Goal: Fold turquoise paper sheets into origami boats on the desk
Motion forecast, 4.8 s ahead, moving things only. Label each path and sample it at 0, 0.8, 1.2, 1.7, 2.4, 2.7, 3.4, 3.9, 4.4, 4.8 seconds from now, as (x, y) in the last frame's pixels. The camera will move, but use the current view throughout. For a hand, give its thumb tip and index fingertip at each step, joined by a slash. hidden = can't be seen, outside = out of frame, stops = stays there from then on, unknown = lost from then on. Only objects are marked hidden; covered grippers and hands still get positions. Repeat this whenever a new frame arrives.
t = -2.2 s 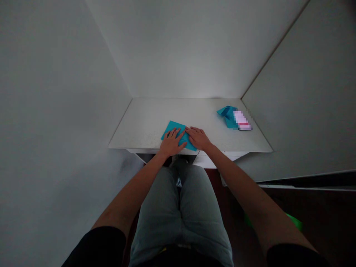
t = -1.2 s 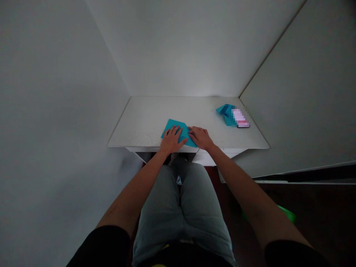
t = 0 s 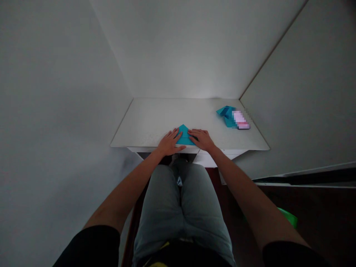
turquoise origami paper sheet: (183, 136) (184, 139) (183, 140) (184, 141) (186, 134) (186, 135) (186, 144) (185, 147) stops
left hand: (184, 146)/(182, 132) (180, 140)/(180, 134) (181, 139)/(180, 134) (179, 149)/(179, 136) (174, 132)/(174, 135) (172, 134)/(172, 132) (169, 151)/(175, 144) (174, 145)/(173, 140) (174, 144)/(171, 136) (173, 143)/(177, 141)
right hand: (190, 137)/(186, 133) (189, 139)/(186, 135) (188, 137)/(184, 133) (190, 154)/(191, 137) (198, 132)/(201, 136) (197, 132)/(201, 135) (200, 151)/(195, 142) (198, 146)/(195, 143) (197, 145)/(196, 138) (198, 142)/(198, 141)

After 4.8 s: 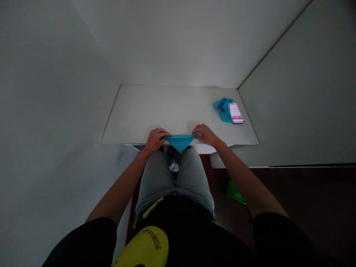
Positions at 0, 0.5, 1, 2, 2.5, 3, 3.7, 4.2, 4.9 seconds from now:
turquoise origami paper sheet: (180, 142) (177, 140) (180, 144) (180, 136) (183, 135) (186, 133) (179, 133) (178, 136) (179, 139)
left hand: (167, 137)/(171, 136) (169, 145)/(173, 137) (167, 142)/(170, 139) (170, 141)/(170, 139) (178, 140)/(181, 130) (179, 134)/(184, 126) (169, 135)/(174, 131) (172, 133)/(172, 134) (174, 146)/(181, 139)
right hand: (193, 137)/(192, 135) (172, 150)/(173, 136) (191, 142)/(191, 139) (191, 142)/(190, 140) (189, 141)/(190, 135) (187, 133)/(193, 125) (189, 135)/(183, 131) (186, 134)/(186, 134) (185, 143)/(182, 136)

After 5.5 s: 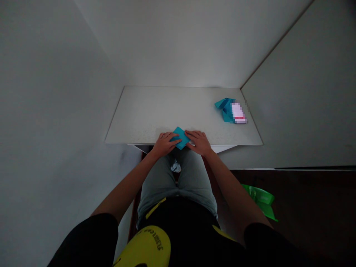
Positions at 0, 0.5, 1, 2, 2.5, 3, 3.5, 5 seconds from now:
left hand: (176, 144)/(181, 140) (172, 138)/(171, 137) (171, 140)/(172, 139) (173, 144)/(177, 141) (171, 132)/(175, 130) (174, 144)/(179, 134) (179, 144)/(181, 139) (182, 140)/(180, 128)
right hand: (186, 143)/(184, 133) (187, 137)/(187, 137) (186, 140)/(186, 138) (187, 144)/(184, 141) (191, 132)/(186, 131) (183, 144)/(180, 133) (185, 146)/(186, 134) (181, 132)/(182, 126)

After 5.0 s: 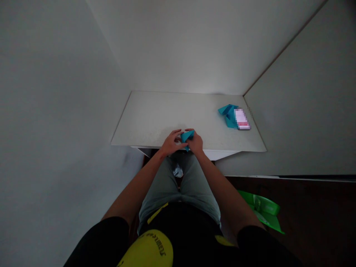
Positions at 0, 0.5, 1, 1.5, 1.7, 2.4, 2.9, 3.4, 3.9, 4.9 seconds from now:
turquoise origami paper sheet: (187, 137) (184, 138) (183, 140) (185, 134) (185, 130) (185, 134) (182, 134) (184, 134) (222, 122) (217, 124)
left hand: (186, 144)/(184, 132) (177, 135)/(181, 135) (183, 137)/(182, 134) (178, 128)/(178, 131) (171, 125)/(170, 130) (187, 147)/(189, 136) (175, 139)/(173, 128) stops
right hand: (185, 137)/(186, 131) (188, 141)/(185, 135) (184, 139)/(185, 135) (192, 129)/(192, 133) (199, 127)/(199, 130) (195, 132)/(197, 128) (191, 143)/(190, 133) (194, 138)/(193, 133) (226, 132)/(224, 131) (222, 132)/(223, 129)

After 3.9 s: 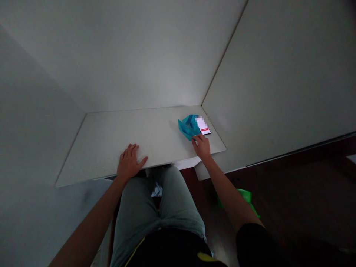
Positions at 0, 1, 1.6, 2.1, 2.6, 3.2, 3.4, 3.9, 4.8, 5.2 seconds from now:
turquoise origami paper sheet: (187, 131) (184, 133) (149, 124) (152, 119) (150, 124) (147, 114) (146, 114) (149, 116) (147, 118) (144, 119)
left hand: (145, 157)/(139, 146) (145, 156)/(140, 145) (148, 130)/(138, 120) (149, 121)/(147, 114) (151, 125)/(149, 113) (141, 118)/(138, 110) (139, 119)/(138, 112) (139, 120)/(141, 112) (143, 119)/(143, 111) (135, 114)/(138, 122)
right hand: (192, 139)/(191, 138) (190, 140)/(190, 137) (156, 131)/(155, 127) (150, 120)/(153, 117) (153, 115)/(154, 116) (154, 115)/(156, 119) (154, 115)/(156, 119) (157, 114)/(159, 119) (150, 117)/(148, 117) (146, 121)/(147, 116)

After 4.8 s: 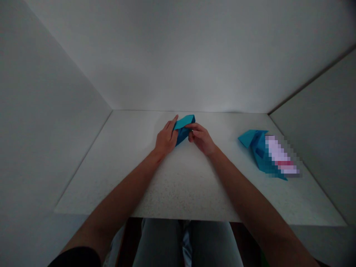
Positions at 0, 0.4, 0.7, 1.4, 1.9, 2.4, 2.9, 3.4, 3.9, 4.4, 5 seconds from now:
turquoise origami paper sheet: (184, 128) (178, 128) (179, 128) (188, 131) (180, 123) (182, 123) (184, 118) (150, 137) (121, 162) (117, 154) (117, 156)
left hand: (177, 128)/(178, 115) (167, 120)/(170, 131) (168, 119)/(170, 128) (181, 128)/(182, 125) (175, 124)/(174, 122) (168, 119)/(172, 120) (160, 114)/(166, 114) (123, 140)/(124, 144) (102, 183)/(87, 171) (138, 148)/(124, 140) (258, 141)/(251, 128)
right hand: (191, 130)/(186, 127) (181, 133)/(184, 125) (183, 132)/(185, 125) (190, 131)/(192, 130) (193, 125)/(195, 125) (202, 119)/(204, 122) (218, 114)/(216, 116) (207, 115)/(207, 117) (205, 117)/(205, 120) (205, 117)/(204, 120) (203, 117)/(201, 120)

